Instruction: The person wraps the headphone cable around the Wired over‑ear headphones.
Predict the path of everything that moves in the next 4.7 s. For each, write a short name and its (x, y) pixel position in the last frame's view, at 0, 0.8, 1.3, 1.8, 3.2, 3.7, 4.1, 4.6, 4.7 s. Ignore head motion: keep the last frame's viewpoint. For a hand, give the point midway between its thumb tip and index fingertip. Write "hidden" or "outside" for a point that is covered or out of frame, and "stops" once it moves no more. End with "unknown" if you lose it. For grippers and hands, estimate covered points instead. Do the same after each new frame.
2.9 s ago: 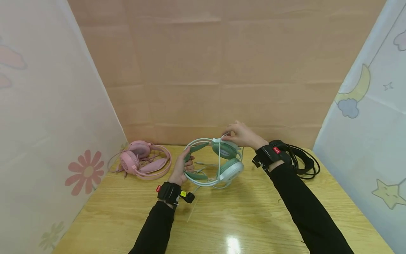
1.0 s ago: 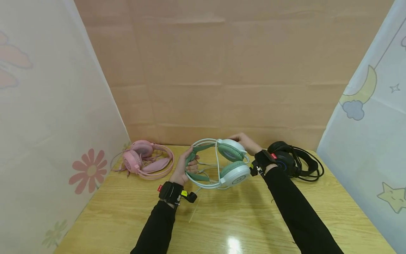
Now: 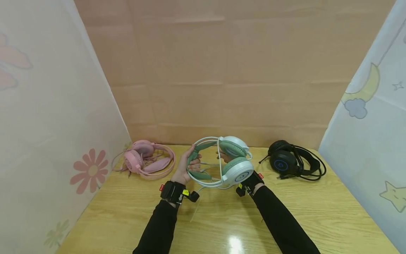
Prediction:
mint green and white wired headphones: (219, 162) (221, 161) (218, 158) (213, 151) (205, 149) (206, 151) (209, 154) (213, 157) (213, 157)
left hand: (198, 151) (199, 151) (194, 150) (187, 150) (181, 151) (183, 151) (186, 151) (191, 151) (191, 151)

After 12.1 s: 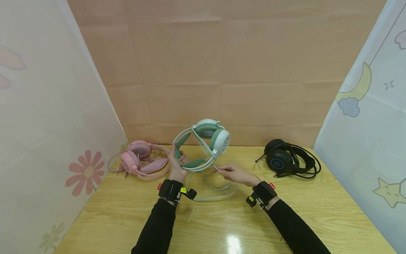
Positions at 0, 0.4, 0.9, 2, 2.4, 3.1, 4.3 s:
mint green and white wired headphones: (202, 145) (200, 146) (199, 145) (206, 153) (208, 154) (212, 159) (216, 164)
left hand: (179, 149) (177, 150) (177, 150) (185, 150) (187, 150) (190, 151) (195, 154)
right hand: (218, 174) (224, 170) (228, 160) (222, 155) (222, 151) (220, 145) (216, 143)

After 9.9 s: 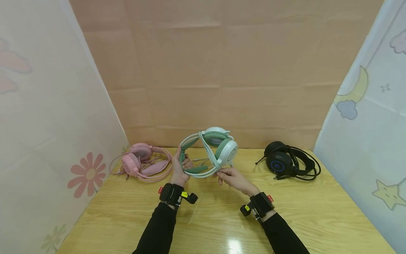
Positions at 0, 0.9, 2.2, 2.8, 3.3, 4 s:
mint green and white wired headphones: (208, 152) (206, 155) (209, 158) (211, 158) (212, 160) (214, 161)
left hand: (184, 152) (184, 153) (189, 153) (190, 154) (191, 154) (193, 153)
right hand: (219, 178) (230, 179) (226, 160) (223, 152) (222, 150) (222, 146)

